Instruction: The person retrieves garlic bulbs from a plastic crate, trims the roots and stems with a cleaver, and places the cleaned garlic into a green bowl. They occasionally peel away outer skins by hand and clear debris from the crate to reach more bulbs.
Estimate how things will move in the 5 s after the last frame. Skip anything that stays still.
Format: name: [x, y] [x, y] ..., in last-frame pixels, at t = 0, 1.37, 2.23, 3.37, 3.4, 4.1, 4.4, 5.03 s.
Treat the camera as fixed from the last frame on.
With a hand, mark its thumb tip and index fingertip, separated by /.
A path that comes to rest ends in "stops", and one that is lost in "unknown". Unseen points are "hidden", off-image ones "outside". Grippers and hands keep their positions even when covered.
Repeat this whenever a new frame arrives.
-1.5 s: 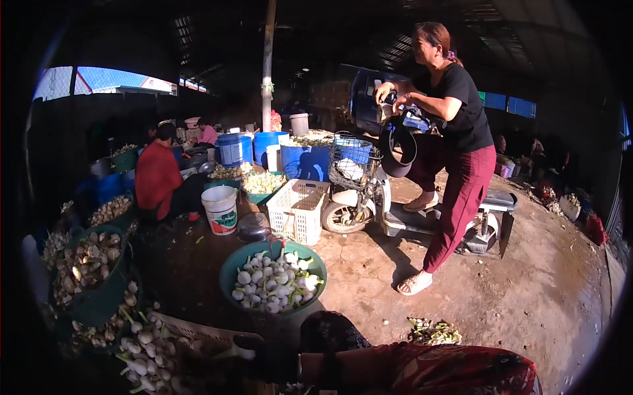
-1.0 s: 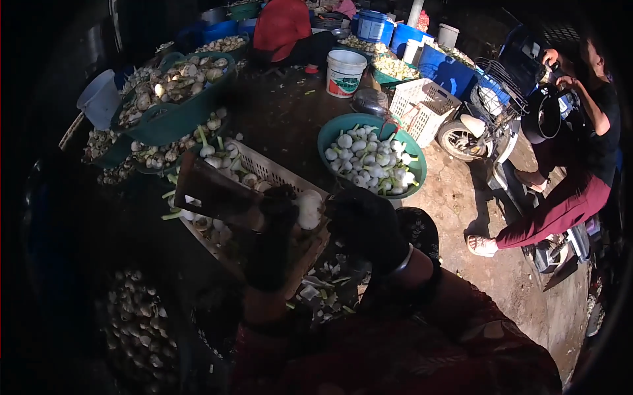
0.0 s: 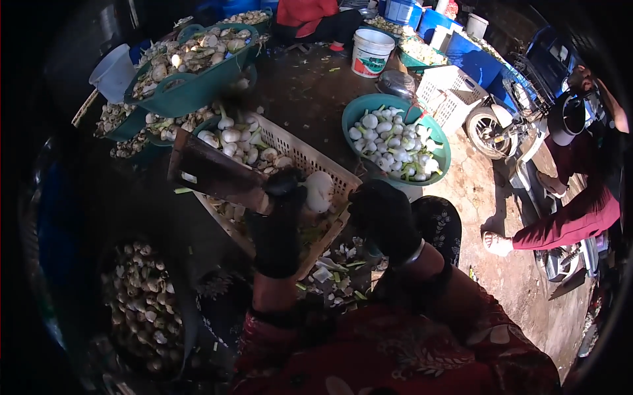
wooden-handled steel cleaver: [224, 178] [241, 181] [244, 180] [211, 188] [206, 188] [186, 225] [190, 228] [235, 199]
white garlic bulb with stem: [318, 192] [308, 216] [306, 230] [397, 128] [403, 119] hidden hidden hidden
left hand: [295, 190]/[292, 180] [276, 209]/[288, 190] [283, 219]/[279, 196] [271, 213]/[269, 198] [260, 215]/[258, 199] [249, 228]/[235, 226] [250, 231]/[240, 225] [279, 230]/[273, 223]
right hand: [350, 207]/[353, 207] [342, 211]/[336, 194] [339, 231]/[338, 214] [401, 132]/[391, 131] [413, 117]/[402, 117] [245, 167]/[247, 169] [226, 169]/[229, 168] [317, 164]/[314, 144]

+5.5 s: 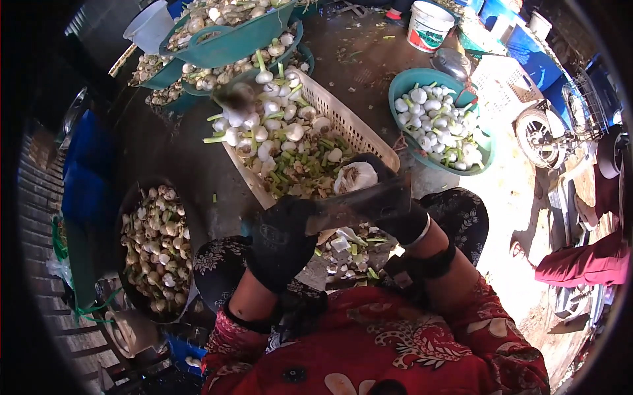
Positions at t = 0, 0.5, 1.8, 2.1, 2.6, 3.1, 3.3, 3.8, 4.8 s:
wooden-handled steel cleaver: [356, 206] [299, 201] [242, 169] [247, 182] [260, 194] [338, 188] [353, 204] [294, 199] [247, 170]
white garlic bulb with stem: [356, 180] [358, 218] hidden hidden hidden hidden hidden hidden hidden
white garlic bulb with stem: hidden hidden hidden hidden hidden [341, 170] [347, 187] [352, 222] [462, 117]
left hand: [314, 224]/[314, 206] [287, 222]/[283, 210] [281, 204]/[276, 196] [283, 210]/[278, 203] [295, 212]/[289, 207] [309, 209]/[304, 199] [316, 227]/[311, 212] [284, 225]/[283, 216] [285, 210]/[280, 202]
right hand: [346, 214]/[349, 163] [343, 248]/[345, 198] [458, 111]/[466, 90] [342, 137]/[344, 139] [327, 155]/[335, 150] [331, 196]/[337, 160] [338, 217]/[339, 177] [334, 248]/[342, 202] [454, 108]/[438, 103]

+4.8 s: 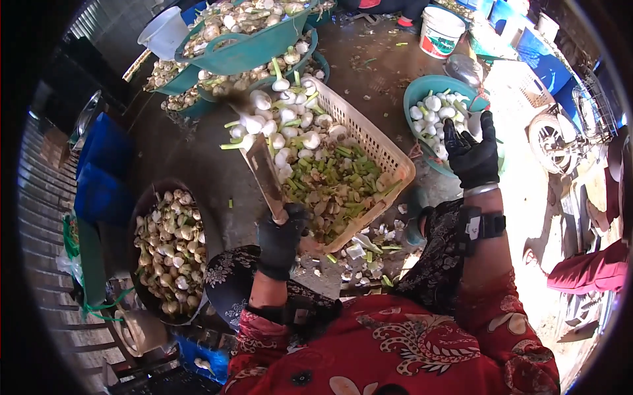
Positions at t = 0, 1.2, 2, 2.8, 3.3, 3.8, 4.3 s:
wooden-handled steel cleaver: [265, 178] [280, 188] [376, 223] [329, 202] [387, 225] [354, 206] [382, 227]
white garlic bulb with stem: hidden [341, 165] [370, 199] [381, 210] [383, 203] [389, 211] [388, 204]
left hand: [303, 218]/[298, 210] [306, 216]/[298, 212] [333, 239]/[332, 227] [310, 231]/[306, 221] [349, 235]/[347, 225] [329, 231]/[324, 221] [343, 238]/[344, 228]
right hand: [467, 116]/[452, 112] [337, 186]/[337, 151] [363, 229]/[364, 188] [370, 238]/[376, 192] [369, 233]/[384, 186] [371, 240]/[385, 195] [370, 230]/[392, 193]

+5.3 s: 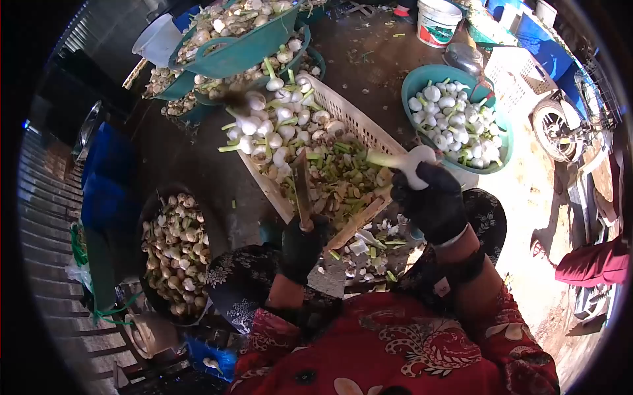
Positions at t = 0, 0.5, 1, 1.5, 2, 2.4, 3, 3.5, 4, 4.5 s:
wooden-handled steel cleaver: [303, 192] [220, 183] [233, 212] [270, 179] [287, 186] [303, 192] [332, 204] [370, 209] [367, 227] [381, 231]
white garlic bulb with stem: hidden hidden hidden [373, 130] [366, 193] [359, 205] [363, 233] [373, 213] [384, 193] [376, 201]
left hand: [323, 223]/[321, 220] [271, 206]/[261, 199] [277, 216]/[270, 210] [300, 213]/[296, 209] [326, 203]/[333, 194] [335, 214]/[328, 202] [334, 217]/[333, 210] [344, 230]/[337, 212] [326, 236]/[323, 227] [340, 239]/[334, 228]
right hand: [430, 163]/[418, 151] [320, 144]/[318, 143] [285, 168]/[299, 150] [386, 127]/[370, 122] [368, 198]/[361, 186] [350, 218]/[341, 207] [354, 261]/[339, 215] [353, 243]/[356, 189] [378, 217]/[379, 171] [372, 235]/[371, 184]

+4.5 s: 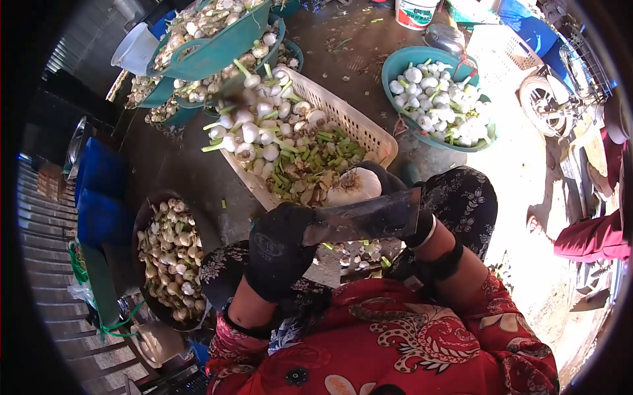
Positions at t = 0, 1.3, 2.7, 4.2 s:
wooden-handled steel cleaver: [362, 218] [356, 212] [302, 182] [218, 202]
left hand: [321, 230]/[313, 219] [312, 230]/[308, 219] [291, 218]/[285, 211] [265, 211]/[257, 203]
right hand: [353, 223]/[348, 172] [352, 214]/[344, 167] [346, 206]/[352, 173] [281, 142]/[284, 139]

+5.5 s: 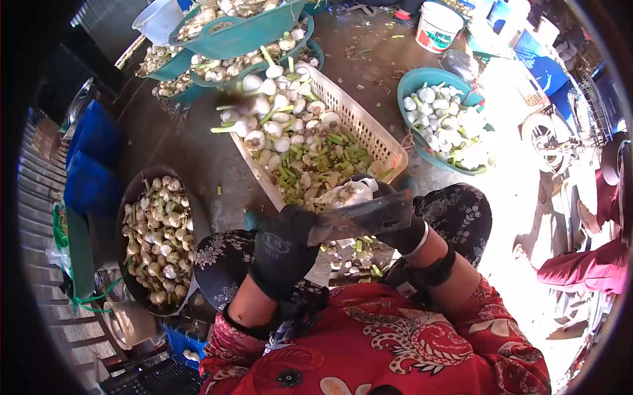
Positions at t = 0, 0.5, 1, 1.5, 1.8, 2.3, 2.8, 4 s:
wooden-handled steel cleaver: [361, 217] [310, 190] [306, 182] [242, 171] [206, 174] [231, 193] [307, 172] [299, 181]
white garlic bulb with stem: [350, 196] [361, 212] [382, 171] [452, 116] hidden hidden hidden hidden
white garlic bulb with stem: hidden hidden hidden hidden hidden hidden [324, 157] [371, 173]
left hand: [314, 235]/[314, 222] [289, 222]/[286, 211] [337, 223]/[332, 214] [284, 204]/[279, 197] [261, 197]/[255, 191] [280, 208]/[268, 194] [292, 204]/[287, 192] [307, 220]/[302, 211]
right hand: [362, 210]/[343, 178] [350, 248]/[350, 195] [382, 181]/[373, 169] [461, 106]/[433, 103] [340, 122]/[337, 124] [281, 142]/[282, 146] [338, 193]/[326, 154] [360, 194]/[363, 162]

